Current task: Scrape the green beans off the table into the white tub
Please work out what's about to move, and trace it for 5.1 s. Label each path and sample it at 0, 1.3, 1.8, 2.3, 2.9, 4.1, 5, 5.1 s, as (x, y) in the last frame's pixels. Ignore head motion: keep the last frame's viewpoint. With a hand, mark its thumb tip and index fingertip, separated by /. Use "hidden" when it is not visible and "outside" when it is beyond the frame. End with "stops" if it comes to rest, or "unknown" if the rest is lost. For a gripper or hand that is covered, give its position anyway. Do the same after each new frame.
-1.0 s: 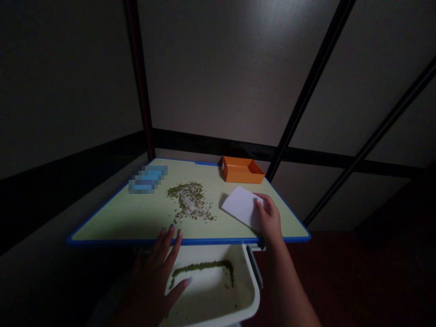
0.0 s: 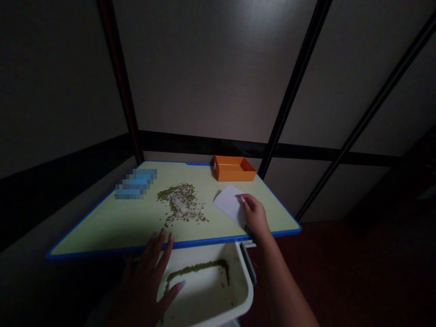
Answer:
white plastic scraper: (232, 204) (225, 197) (234, 190) (231, 202) (230, 205) stops
right hand: (242, 199)/(236, 197) (238, 208)/(227, 195) (242, 203)/(234, 190) (242, 201)/(240, 197) (241, 202)/(240, 198) stops

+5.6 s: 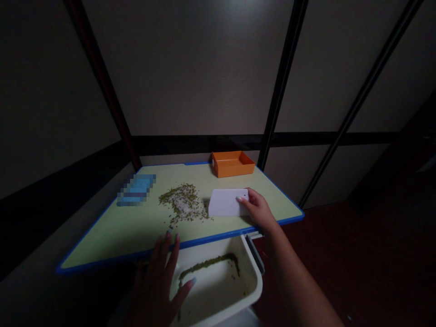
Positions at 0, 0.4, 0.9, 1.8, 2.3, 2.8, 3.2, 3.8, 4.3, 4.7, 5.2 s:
white plastic scraper: (228, 203) (230, 199) (229, 200) (245, 188) (238, 190) (240, 190) (230, 201) (230, 202) stops
right hand: (238, 198)/(240, 199) (240, 195)/(243, 197) (239, 196)/(244, 200) (252, 188)/(251, 191) (244, 189)/(241, 192) (249, 188)/(244, 192) (240, 196)/(237, 201) stops

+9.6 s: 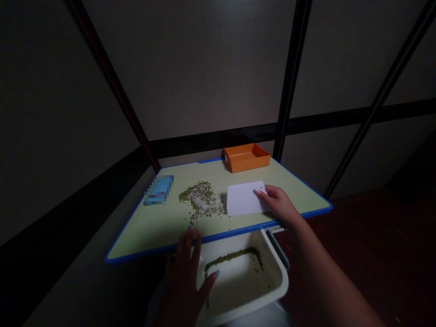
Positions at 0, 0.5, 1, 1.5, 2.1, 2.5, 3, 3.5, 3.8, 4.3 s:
white plastic scraper: (246, 198) (246, 201) (244, 206) (244, 207) (250, 192) (250, 193) stops
right hand: (255, 191)/(256, 198) (254, 194)/(256, 200) (252, 199)/(251, 200) (252, 200)/(252, 199) (259, 187)/(259, 188) (258, 187)/(258, 188) (258, 188)/(259, 190) stops

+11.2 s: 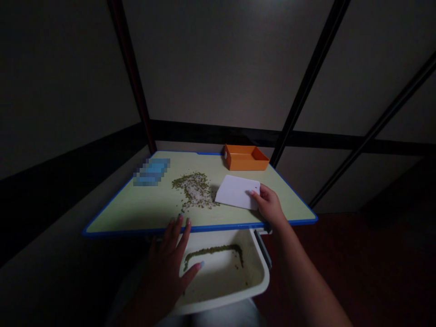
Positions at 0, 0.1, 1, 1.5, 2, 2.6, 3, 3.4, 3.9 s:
white plastic scraper: (238, 192) (238, 192) (234, 195) (234, 197) (232, 198) (233, 197) (233, 199) (230, 199) (245, 197)
right hand: (248, 191)/(245, 189) (248, 191)/(246, 190) (244, 195)/(242, 192) (244, 195)/(242, 195) (243, 197)/(242, 197) (243, 196)/(242, 195) (244, 198)/(242, 198) (242, 200)/(240, 201) (259, 199)/(254, 203)

